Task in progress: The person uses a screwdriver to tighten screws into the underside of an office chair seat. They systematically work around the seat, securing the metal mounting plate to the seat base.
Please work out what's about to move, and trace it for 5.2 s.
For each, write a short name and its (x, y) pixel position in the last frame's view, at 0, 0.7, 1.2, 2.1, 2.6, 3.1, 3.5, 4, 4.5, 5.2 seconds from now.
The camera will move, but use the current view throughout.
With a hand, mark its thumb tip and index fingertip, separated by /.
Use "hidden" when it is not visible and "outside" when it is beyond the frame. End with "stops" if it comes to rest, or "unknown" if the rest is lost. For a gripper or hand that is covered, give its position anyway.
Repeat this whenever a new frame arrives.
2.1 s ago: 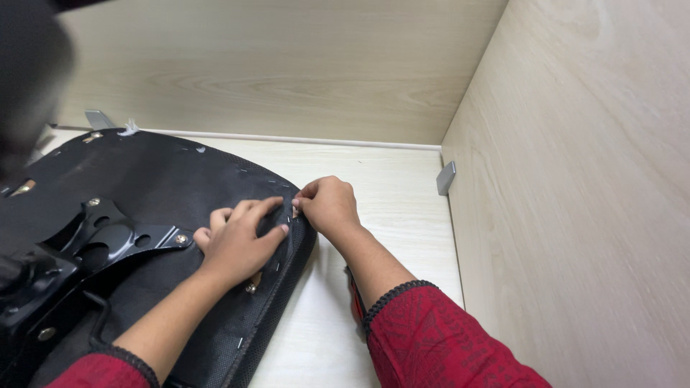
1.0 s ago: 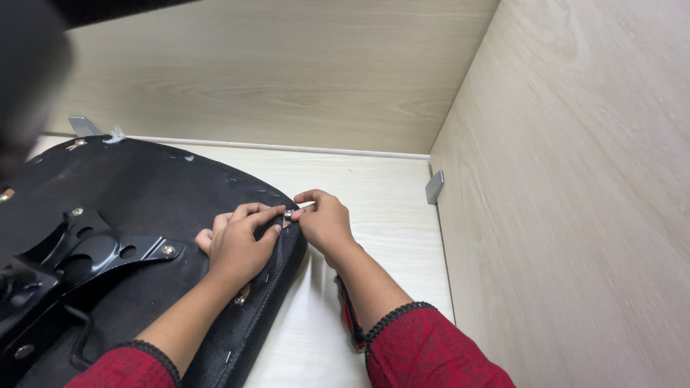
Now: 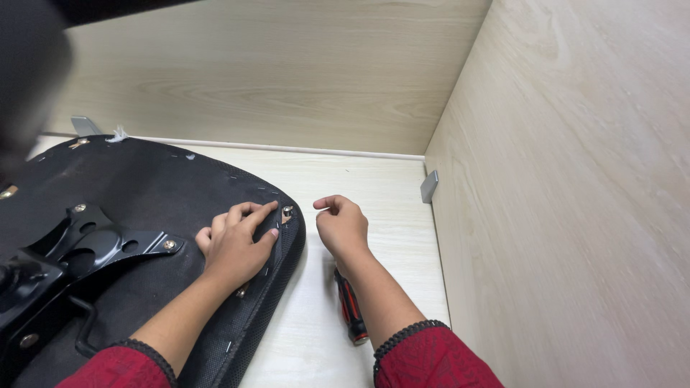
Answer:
black-handled screwdriver: hidden (364, 285) (366, 293) (358, 208) (344, 173) (321, 173) (313, 172) (330, 171) (332, 159) (313, 163)
left hand: (276, 235)/(274, 213) (274, 239)/(273, 216) (277, 244)/(275, 217) (293, 227)/(296, 221) (274, 217)/(269, 226) (260, 214)/(262, 217) (255, 210)/(256, 215) (253, 217)/(250, 227) (268, 245)/(268, 225) (271, 251)/(270, 228)
right hand: (324, 220)/(316, 211) (334, 296)/(370, 247) (340, 279)/(368, 257) (360, 172)/(376, 165) (371, 149)/(403, 139) (351, 139)/(372, 130) (339, 140)/(366, 129) (356, 145)/(388, 129) (346, 136)/(386, 106) (317, 137)/(353, 95)

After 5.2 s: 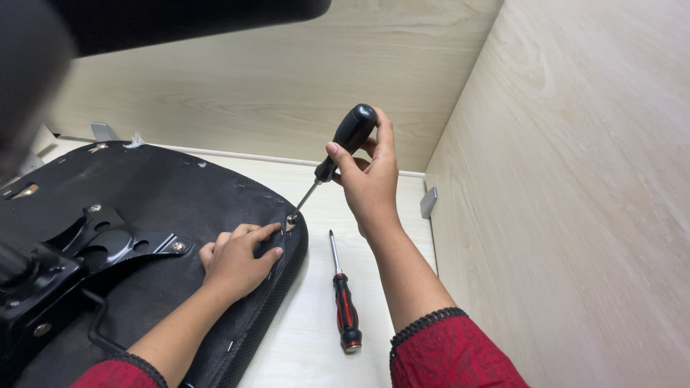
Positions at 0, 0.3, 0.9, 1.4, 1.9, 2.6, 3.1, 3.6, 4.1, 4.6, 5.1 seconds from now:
black-handled screwdriver: (327, 168) (321, 169) (323, 168) (324, 167) (314, 166) (329, 163) (335, 167) (333, 172) (315, 171) (310, 169) (303, 167)
left hand: (280, 253)/(279, 232) (280, 254)/(279, 232) (282, 253)/(281, 234) (282, 254)/(282, 234) (282, 255)/(282, 234) (277, 252)/(279, 235) (277, 251)/(279, 235) (277, 251)/(280, 235) (279, 248)/(280, 232) (267, 185)/(273, 169) (301, 160)/(306, 146)
right hand: (331, 145)/(366, 108) (323, 147)/(355, 106) (327, 146)/(358, 105) (327, 144)/(358, 103) (310, 147)/(331, 94) (314, 133)/(370, 112) (327, 132)/(381, 120) (325, 138)/(376, 120) (294, 140)/(335, 112) (288, 143)/(325, 107) (268, 133)/(314, 103)

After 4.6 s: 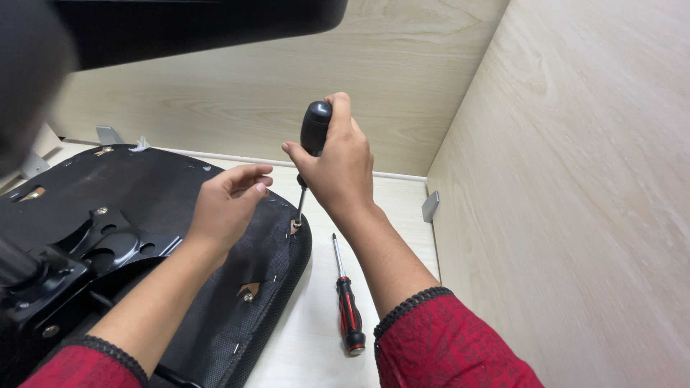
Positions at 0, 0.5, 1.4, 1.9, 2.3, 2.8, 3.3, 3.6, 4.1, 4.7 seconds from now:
black-handled screwdriver: (307, 170) (301, 169) (286, 172) (285, 164) (303, 155) (303, 168) stops
left hand: (266, 187)/(271, 171) (298, 162)/(303, 148) (285, 172)/(284, 158) (279, 164)/(282, 154) (272, 231)/(275, 198) (283, 230)/(275, 200) (281, 228)/(275, 203) (282, 229)/(277, 205) (283, 229)/(278, 206) (283, 231)/(281, 211)
right hand: (285, 145)/(321, 110) (266, 136)/(311, 107) (259, 144)/(290, 125) (265, 139)/(283, 113) (295, 126)/(313, 100) (305, 137)/(317, 104) (300, 143)/(306, 109) (298, 143)/(308, 110) (306, 140)/(315, 111) (300, 143)/(308, 111)

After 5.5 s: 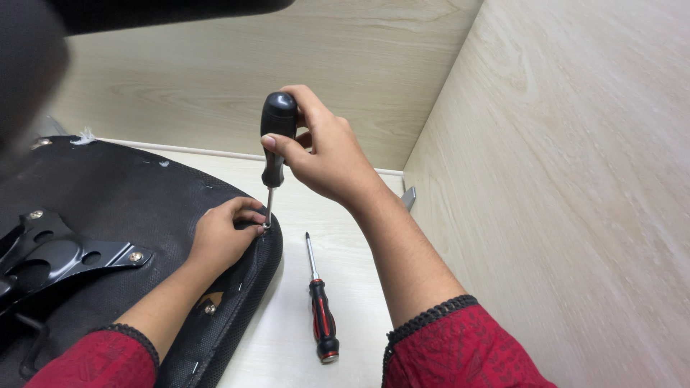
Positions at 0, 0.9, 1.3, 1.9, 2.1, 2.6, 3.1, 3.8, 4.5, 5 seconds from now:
black-handled screwdriver: (273, 169) (264, 164) (264, 164) (260, 162) (266, 163) (260, 164) (258, 172) (269, 175) (266, 169) (259, 174)
left hand: (259, 230)/(258, 210) (277, 165)/(274, 143) (267, 155)/(276, 148) (249, 144)/(258, 140) (261, 149)/(264, 147) (253, 150)/(269, 153) (258, 168)/(264, 159) (222, 201)/(237, 180) (242, 235)/(246, 207) (292, 191)/(247, 140)
right hand: (266, 139)/(275, 102) (246, 135)/(269, 108) (250, 126)/(250, 95) (248, 123)/(242, 80) (241, 124)/(262, 90) (244, 133)/(254, 91) (223, 149)/(238, 96) (255, 143)/(270, 110) (254, 141)/(258, 109) (220, 150)/(249, 112)

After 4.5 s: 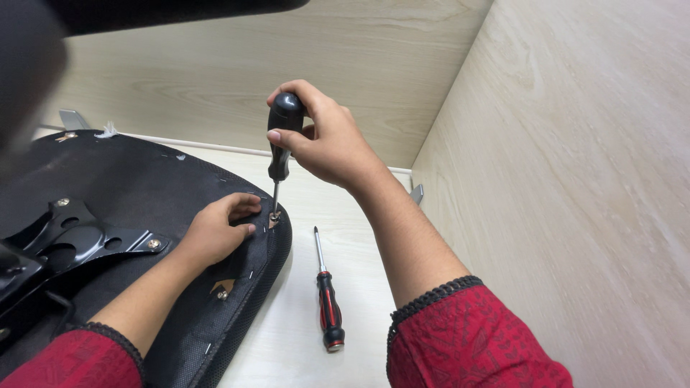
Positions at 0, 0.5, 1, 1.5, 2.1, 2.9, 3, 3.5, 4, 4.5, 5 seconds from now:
left hand: (254, 228)/(257, 201) (304, 185)/(261, 134) (284, 153)/(281, 142) (287, 154)/(282, 144) (301, 169)/(287, 148) (278, 170)/(266, 163) (280, 169)/(271, 161) (284, 168)/(280, 161) (284, 169)/(285, 164) (288, 175)/(288, 169) (276, 167)/(281, 149)
right hand: (269, 134)/(273, 103) (237, 142)/(265, 106) (254, 134)/(256, 107) (243, 126)/(292, 113) (243, 134)/(275, 107) (247, 136)/(262, 96) (245, 137)/(265, 101) (253, 143)/(262, 110) (248, 140)/(273, 108) (244, 137)/(294, 123) (251, 140)/(280, 125)

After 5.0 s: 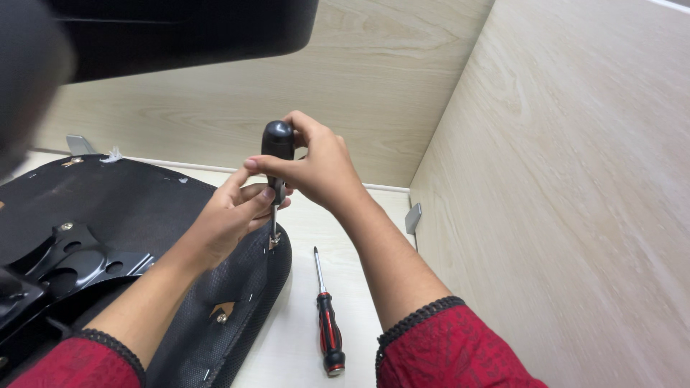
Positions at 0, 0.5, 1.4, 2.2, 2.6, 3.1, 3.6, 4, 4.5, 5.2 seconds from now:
left hand: (273, 185)/(278, 169) (279, 186)/(284, 183) (269, 182)/(288, 184) (257, 195)/(269, 185) (272, 194)/(280, 195) (271, 192)/(286, 193) (271, 187)/(286, 188) (281, 198)/(280, 194) (281, 196)/(273, 176) (277, 243)/(278, 222)
right hand: (249, 160)/(277, 146) (258, 154)/(276, 131) (257, 173)/(264, 140) (260, 172)/(266, 127) (246, 179)/(258, 121) (228, 168)/(269, 128) (251, 158)/(257, 119) (225, 172)/(263, 128) (233, 173)/(258, 144) (259, 160)/(283, 128)

